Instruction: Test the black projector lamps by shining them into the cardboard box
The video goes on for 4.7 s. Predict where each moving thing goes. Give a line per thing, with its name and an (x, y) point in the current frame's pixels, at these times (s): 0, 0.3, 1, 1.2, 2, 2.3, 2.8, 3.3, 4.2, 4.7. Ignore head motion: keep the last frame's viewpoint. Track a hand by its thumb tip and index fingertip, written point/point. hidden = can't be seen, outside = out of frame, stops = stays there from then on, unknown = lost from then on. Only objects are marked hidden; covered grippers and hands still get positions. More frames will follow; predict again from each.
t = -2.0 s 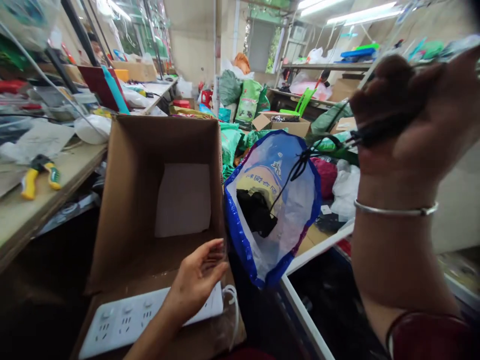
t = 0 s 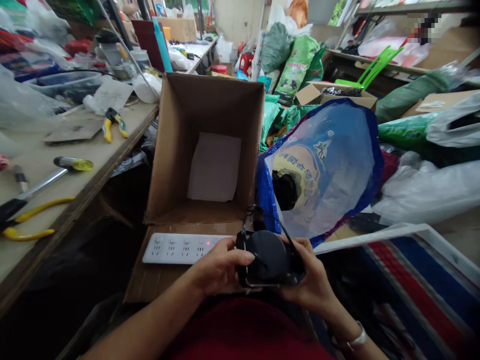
black projector lamp: (266, 257) (272, 248) (154, 210) (140, 206) (160, 216) (168, 216) (183, 207) (189, 207) (210, 216) (228, 234)
left hand: (255, 259)/(259, 244) (248, 262)/(256, 252) (134, 240)/(140, 225) (117, 240)/(129, 227) (141, 247)/(145, 231) (147, 249)/(148, 232) (176, 229)/(170, 204) (180, 227)/(172, 205) (200, 245)/(200, 217) (213, 264)/(228, 238)
right hand: (274, 282)/(279, 237) (273, 277)/(280, 238) (238, 244)/(244, 248) (238, 260)/(239, 257) (231, 244)/(230, 245) (225, 249)/(223, 248) (228, 254)/(224, 254) (228, 251)/(224, 253) (238, 234)/(237, 226) (239, 251)/(234, 228)

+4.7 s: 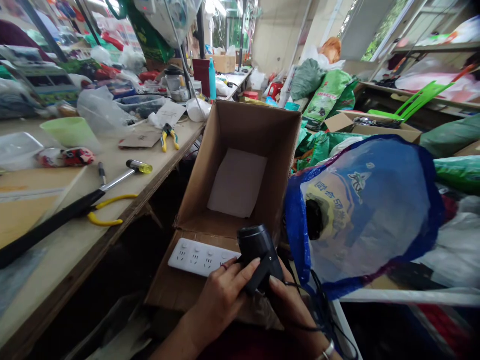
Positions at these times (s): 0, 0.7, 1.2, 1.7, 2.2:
black projector lamp: (259, 256) (257, 271) (257, 269) stops
left hand: (241, 285)/(263, 260) (265, 295)/(243, 240) (236, 259)/(233, 233) (263, 309)/(233, 229) (236, 268)/(230, 238)
right hand: (271, 277)/(264, 250) (269, 267)/(261, 290) (276, 266)/(255, 283) (267, 271)/(257, 263) (261, 299)/(268, 254)

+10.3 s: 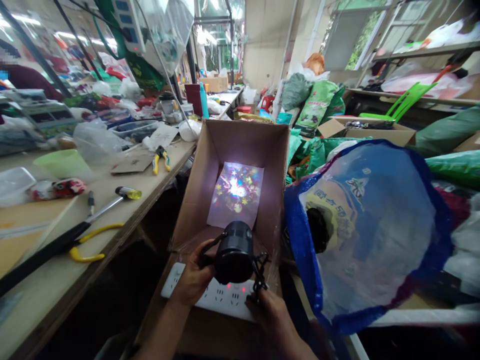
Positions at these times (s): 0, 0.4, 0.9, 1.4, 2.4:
black projector lamp: (234, 253) (230, 256) (233, 261) (239, 268) (274, 331)
left hand: (220, 265)/(213, 242) (213, 268)/(208, 245) (216, 272)/(212, 249) (228, 300)/(235, 272) outside/(254, 293)
right hand: (252, 301)/(251, 299) (252, 300)/(250, 299) (249, 298)/(244, 295) (271, 287)/(268, 272) (297, 354)/(282, 297)

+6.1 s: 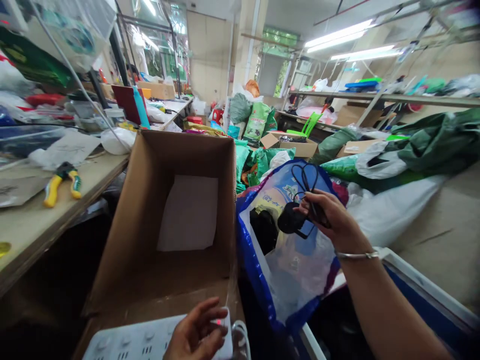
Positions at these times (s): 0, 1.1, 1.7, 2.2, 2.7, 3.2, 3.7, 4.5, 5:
black projector lamp: (292, 219) outside (195, 359) (163, 316) (168, 299) (179, 296) (189, 289) (193, 285) (211, 314)
left hand: (216, 323)/(218, 296) outside outside outside outside/(116, 353) (149, 348)/(142, 326) (157, 334)/(148, 321) (175, 343)/(177, 339) outside/(187, 321)
right hand: (306, 193)/(308, 202) outside (273, 323)/(271, 320) (220, 320)/(225, 314) (206, 329)/(214, 333) (206, 347)/(202, 349) (197, 333)/(199, 330) (215, 324)/(220, 295) (230, 337)/(223, 290)

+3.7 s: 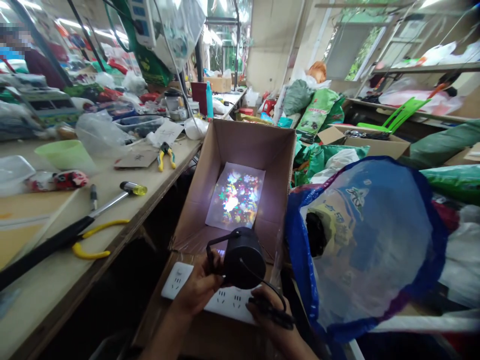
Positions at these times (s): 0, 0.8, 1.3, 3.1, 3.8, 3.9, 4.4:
black projector lamp: (244, 258) (247, 256) (266, 284) (202, 323) (350, 355) outside (353, 329)
yellow-tipped mallet with black handle: (79, 226) (79, 226) (79, 226) (83, 222) outside outside outside
left hand: (225, 279)/(217, 268) (233, 293)/(236, 291) (249, 319)/(251, 278) (196, 327)/(200, 287) outside/(325, 318) outside/(350, 329) (343, 312)/(340, 306)
right hand: (245, 296)/(247, 294) (265, 295)/(267, 274) (285, 309)/(274, 270) (24, 237)/(45, 238) outside outside outside

